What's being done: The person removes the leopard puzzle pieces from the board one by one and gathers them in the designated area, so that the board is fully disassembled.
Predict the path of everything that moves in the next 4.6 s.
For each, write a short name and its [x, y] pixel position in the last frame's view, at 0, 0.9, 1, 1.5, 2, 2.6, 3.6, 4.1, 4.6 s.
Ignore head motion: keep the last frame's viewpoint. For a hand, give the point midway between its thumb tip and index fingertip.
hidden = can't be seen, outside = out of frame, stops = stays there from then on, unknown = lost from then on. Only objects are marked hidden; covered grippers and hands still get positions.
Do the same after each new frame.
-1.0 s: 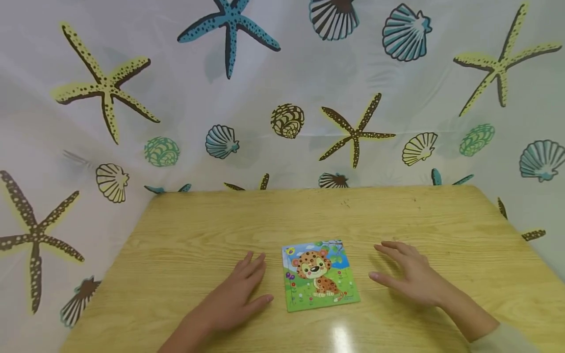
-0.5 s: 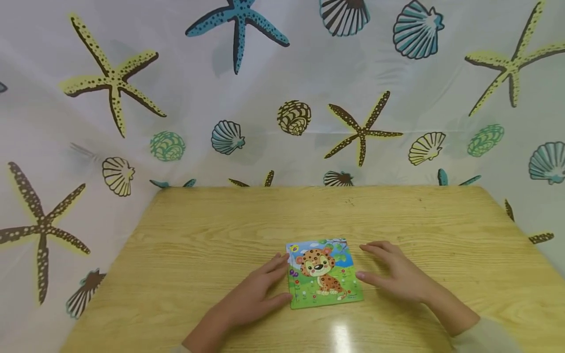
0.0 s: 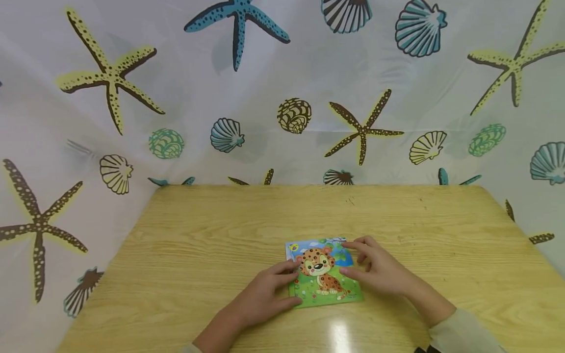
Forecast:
right hand: [320, 249] [292, 249] [289, 248] [283, 248] [279, 250] [280, 254] [277, 249] [277, 243] [292, 242]

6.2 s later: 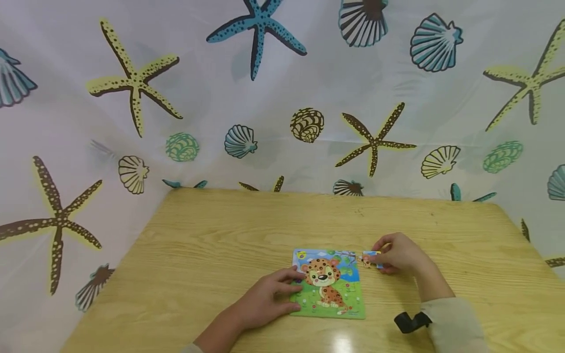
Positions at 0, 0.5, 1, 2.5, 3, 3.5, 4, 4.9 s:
puzzle piece with spotted leopard forehead: [322, 262] [322, 262] [322, 262] [322, 262] [321, 262] [324, 260] [326, 260] [335, 263]
right hand: [346, 248] [347, 248] [335, 246] [293, 255] [294, 256] [297, 253] [304, 247] [316, 247]

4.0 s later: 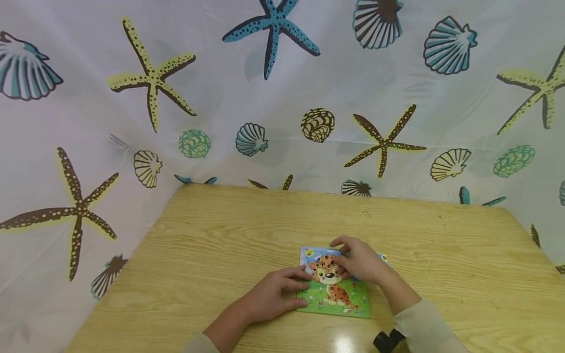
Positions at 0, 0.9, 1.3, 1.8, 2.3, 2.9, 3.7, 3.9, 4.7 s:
puzzle piece with spotted leopard forehead: [332, 259] [342, 262] [353, 262] [376, 257] [394, 256] [405, 262] [406, 263] [411, 264] [411, 264]
right hand: [312, 245] [323, 246] [335, 244] [354, 242] [370, 244] [378, 249] [375, 246] [367, 240] [340, 246]

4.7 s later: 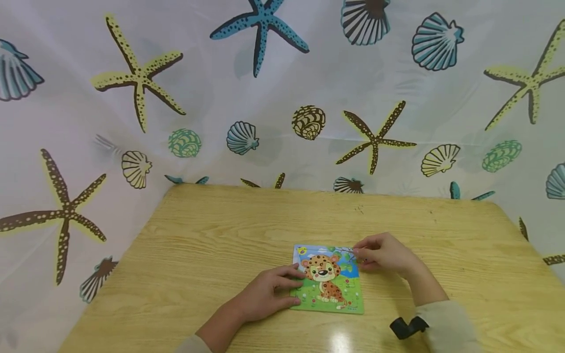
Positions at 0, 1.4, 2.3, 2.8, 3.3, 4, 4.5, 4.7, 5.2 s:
blue puzzle piece with green leaves: [345, 259] [345, 259] [346, 256] [354, 255] [365, 259] [383, 258] [400, 255] [402, 255] [418, 254]
right hand: [333, 243] [316, 257] [316, 252] [325, 245] [338, 242] [356, 239] [372, 237] [377, 237] [392, 239]

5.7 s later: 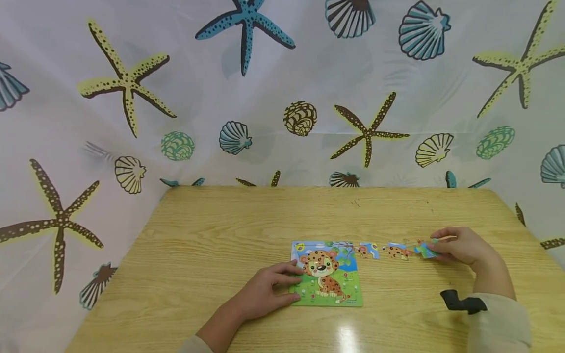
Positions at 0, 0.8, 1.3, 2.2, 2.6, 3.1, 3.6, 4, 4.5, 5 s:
right hand: [399, 235] [398, 240] [387, 227] [349, 225] [330, 231] [305, 243] [291, 256] [292, 257] [293, 255] [303, 255]

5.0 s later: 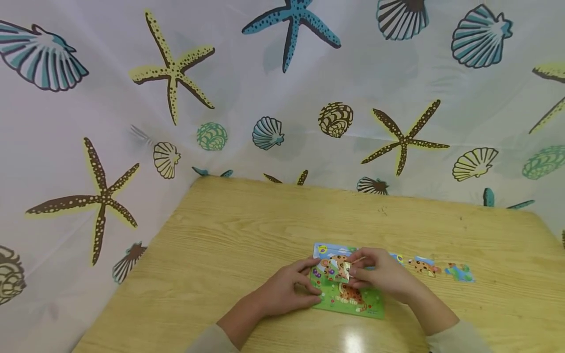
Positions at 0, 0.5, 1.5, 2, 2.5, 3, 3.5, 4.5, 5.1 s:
puzzle piece with leopard cheek and purple flowers: [339, 269] [360, 274] [391, 280] [392, 281] [392, 279] [400, 280] stops
right hand: [327, 257] [343, 261] [371, 265] [370, 267] [370, 268] [365, 268] [344, 261] [324, 263] [326, 261]

